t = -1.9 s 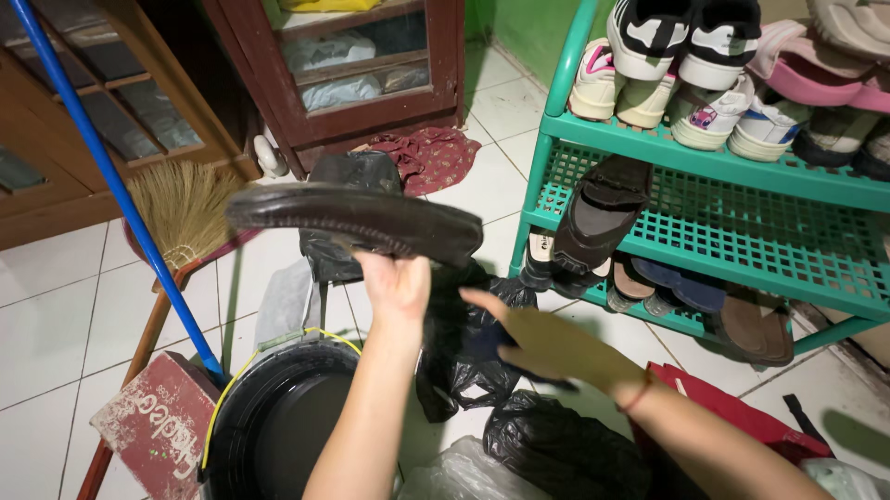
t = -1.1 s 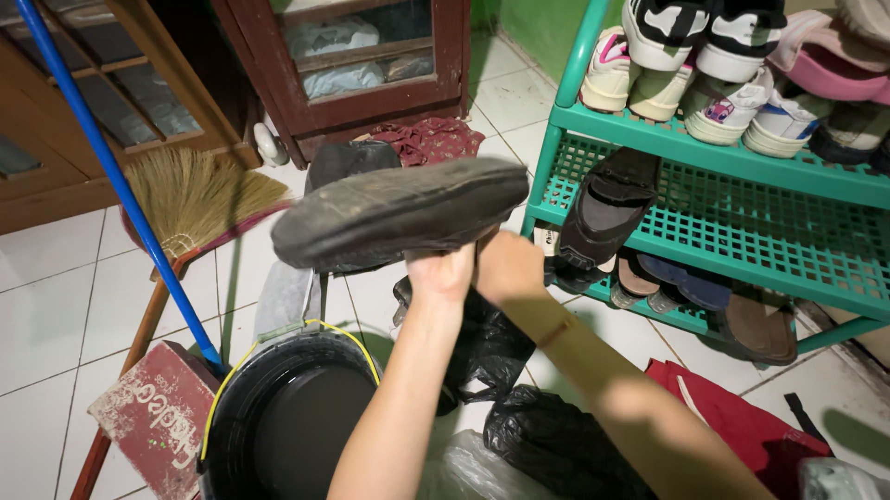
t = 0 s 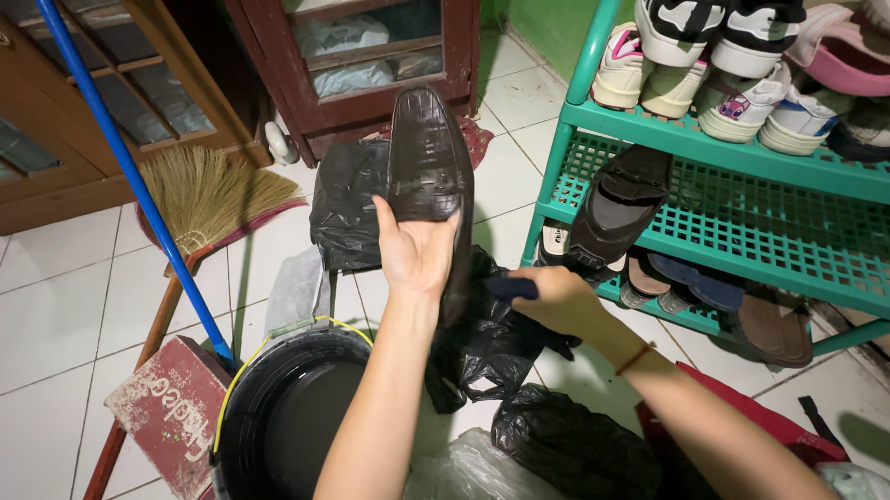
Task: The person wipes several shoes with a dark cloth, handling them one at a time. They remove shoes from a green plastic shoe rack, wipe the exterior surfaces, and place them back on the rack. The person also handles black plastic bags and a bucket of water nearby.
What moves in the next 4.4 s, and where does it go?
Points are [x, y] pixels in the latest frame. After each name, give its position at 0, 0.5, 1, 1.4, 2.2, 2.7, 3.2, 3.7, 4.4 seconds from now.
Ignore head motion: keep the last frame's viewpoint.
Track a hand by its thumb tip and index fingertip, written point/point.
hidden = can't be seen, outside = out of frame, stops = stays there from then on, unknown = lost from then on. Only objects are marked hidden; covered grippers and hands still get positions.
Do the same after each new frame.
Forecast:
dark brown leather loafer: [431, 187] [478, 172] [459, 181] [474, 234] [467, 256] [468, 244] [472, 190] [511, 248] [655, 270]
dark navy cloth: [517, 294] [568, 241] [512, 343] [613, 188] [468, 365] [589, 292] [582, 389] [577, 466] [577, 466]
left hand: [374, 193]/[414, 157] [354, 204]/[456, 154] [401, 197]/[443, 170] [496, 233]/[498, 227] [500, 281]/[502, 269] [510, 237]/[510, 232] [409, 188]/[456, 163] [460, 227]/[496, 205] [662, 398]/[707, 355]
right hand: [517, 306]/[510, 276] [571, 221]/[573, 180] [504, 323]/[496, 302] [599, 182]/[596, 152] [493, 368]/[449, 355] [590, 268]/[572, 246] [574, 451]/[569, 425] [552, 371]/[540, 331] [656, 390]/[658, 351]

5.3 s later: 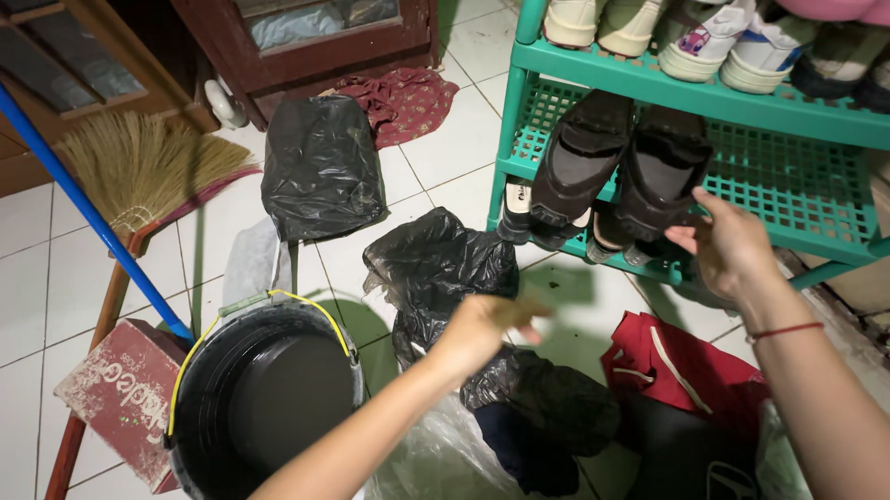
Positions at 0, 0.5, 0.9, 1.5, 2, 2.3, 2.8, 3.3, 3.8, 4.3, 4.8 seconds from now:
black plastic bag with shoes: [549, 396] [549, 396] [549, 396] [549, 396] [549, 396] [549, 396] [549, 396] [526, 384] [527, 333] [476, 301] [462, 302]
left hand: [525, 311]/[543, 326] [555, 311]/[563, 222] [445, 187]/[482, 201] [514, 265]/[507, 204] [409, 181]/[456, 188] [373, 141]/[434, 126] [449, 276]/[469, 231] [457, 295]/[446, 268] [478, 292]/[461, 268] [468, 304]/[474, 298] [451, 304]/[448, 290]
right hand: [699, 191]/[692, 200] [531, 201]/[478, 227] [470, 180]/[457, 147] [501, 134]/[423, 165] [429, 234]/[408, 182] [462, 250]/[464, 203] [537, 197]/[484, 217] [574, 418]/[576, 354] [581, 350]/[575, 320] [509, 378]/[507, 325] [500, 332]/[499, 300]

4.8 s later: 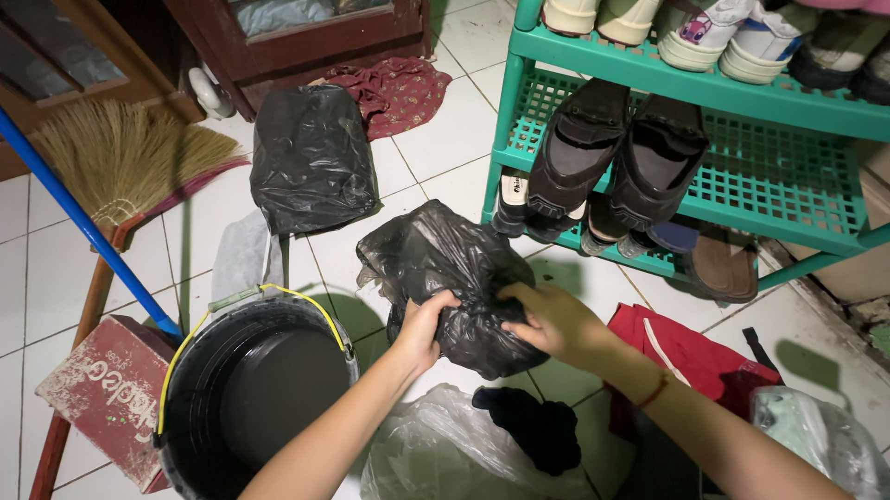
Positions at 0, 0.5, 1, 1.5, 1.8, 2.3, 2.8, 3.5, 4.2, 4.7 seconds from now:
black plastic bag with shoes: [473, 299] [477, 304] [473, 283] [471, 296] [471, 302] [501, 302] [517, 308] [528, 311] [517, 323] [523, 322]
left hand: [456, 301]/[453, 287] [456, 297]/[457, 295] [452, 271]/[449, 258] [444, 271]/[458, 278] [449, 269]/[456, 277] [487, 291]/[471, 274] [529, 351]/[518, 345] [491, 259]/[497, 246] [465, 350]/[464, 354] [467, 347]/[454, 306]
right hand: [506, 329]/[506, 298] [513, 296]/[495, 280] [498, 280]/[507, 269] [503, 296]/[492, 250] [516, 289]/[500, 273] [519, 276]/[501, 271] [564, 261]/[553, 259] [600, 306]/[594, 306] [570, 341]/[601, 271] [586, 350]/[585, 297]

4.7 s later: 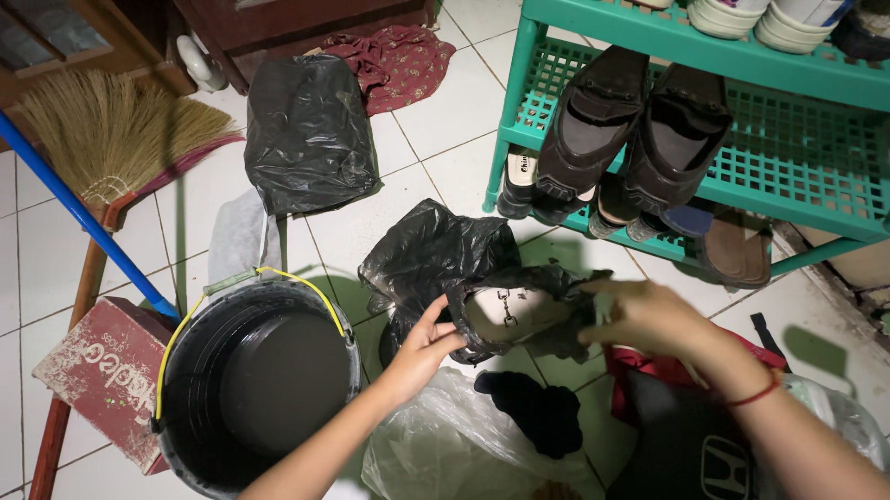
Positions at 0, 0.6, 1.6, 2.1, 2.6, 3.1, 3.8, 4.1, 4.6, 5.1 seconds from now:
dark brown leather loafer: [677, 139] [677, 139] [677, 139] [677, 139] [677, 139] [677, 139] [642, 131] [633, 124] stops
dark brown leather loafer: [591, 124] [589, 121] [638, 239] [642, 245] [584, 129] [551, 105] stops
pale green footwear in clear plastic bag: [829, 431] [829, 431] [829, 431] [829, 431] [829, 431] [829, 431] [829, 431] [829, 431] [822, 470] [801, 464]
left hand: [462, 337]/[449, 294] [456, 322]/[465, 304] [454, 316]/[463, 305] [454, 315]/[457, 297] [460, 316]/[457, 298] [461, 322]/[464, 307] [473, 345]/[467, 313] [463, 337]/[457, 307] [459, 333]/[456, 308] [462, 332]/[457, 300]
right hand: [585, 341]/[586, 286] [536, 201]/[574, 162] [806, 188]/[744, 190] [779, 213]/[717, 211] [548, 206]/[572, 180] [548, 158]/[600, 103] [610, 186]/[648, 142] [695, 261]/[702, 241] [759, 472]/outside [790, 471]/[877, 462]

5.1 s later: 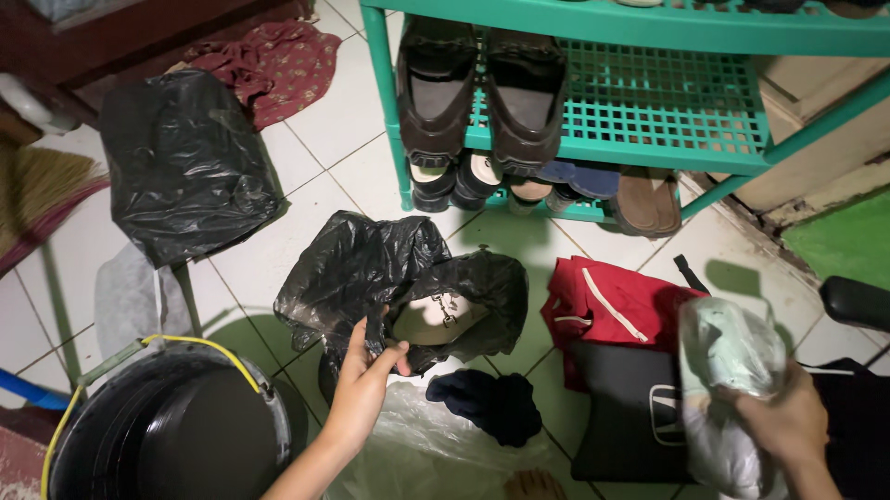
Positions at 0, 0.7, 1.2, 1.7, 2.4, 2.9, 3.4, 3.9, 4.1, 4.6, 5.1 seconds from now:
black plastic bag with shoes: [456, 310] [427, 313] [413, 326] [420, 314] [457, 300] stops
pale green footwear in clear plastic bag: [730, 392] [559, 244] [444, 251] [417, 330] [439, 310] [447, 310] [447, 312] [456, 308] [455, 308] [455, 308] [465, 315]
left hand: [400, 345]/[390, 311] [397, 351]/[381, 311] [384, 372]/[376, 318] [381, 349]/[363, 302] [417, 337]/[388, 290] [404, 324]/[380, 285] [438, 273]/[430, 250] [464, 281]/[443, 263] [455, 279]/[444, 247] [456, 275]/[451, 268] [452, 263]/[450, 269]
right hand: [724, 389]/[790, 361] [608, 261]/[572, 260] [488, 263]/[478, 245] [499, 311]/[464, 273] [477, 300]/[454, 273] [584, 273]/[580, 268] [494, 269]/[486, 240] [482, 272]/[476, 243] [477, 283]/[467, 277] [462, 265]/[460, 261] [464, 293]/[470, 266]

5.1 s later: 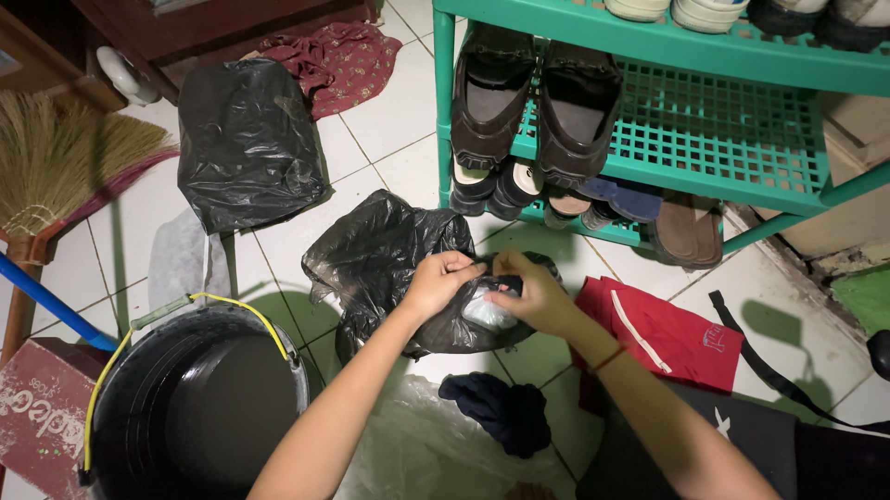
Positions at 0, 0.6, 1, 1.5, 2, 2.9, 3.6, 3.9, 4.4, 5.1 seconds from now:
black plastic bag with shoes: [481, 306] [477, 299] [478, 297] [476, 301] [480, 299] [478, 302] [478, 303] [476, 301] [472, 301] [652, 297]
left hand: [481, 268]/[478, 273] [461, 257]/[447, 266] [467, 258]/[456, 261] [471, 265]/[469, 260] [468, 270]/[474, 250] [466, 270]/[470, 260] [470, 264]/[471, 261] [459, 258]/[453, 253] [451, 266]/[428, 258] [444, 290]/[431, 270]
right hand: [488, 297]/[498, 272] [492, 326]/[497, 320] [502, 266]/[493, 270] [486, 263]/[472, 251] [483, 272]/[484, 250] [473, 278]/[472, 267] [480, 284]/[487, 269] [480, 292]/[480, 283] [508, 364]/[493, 278] [721, 336]/[707, 287]

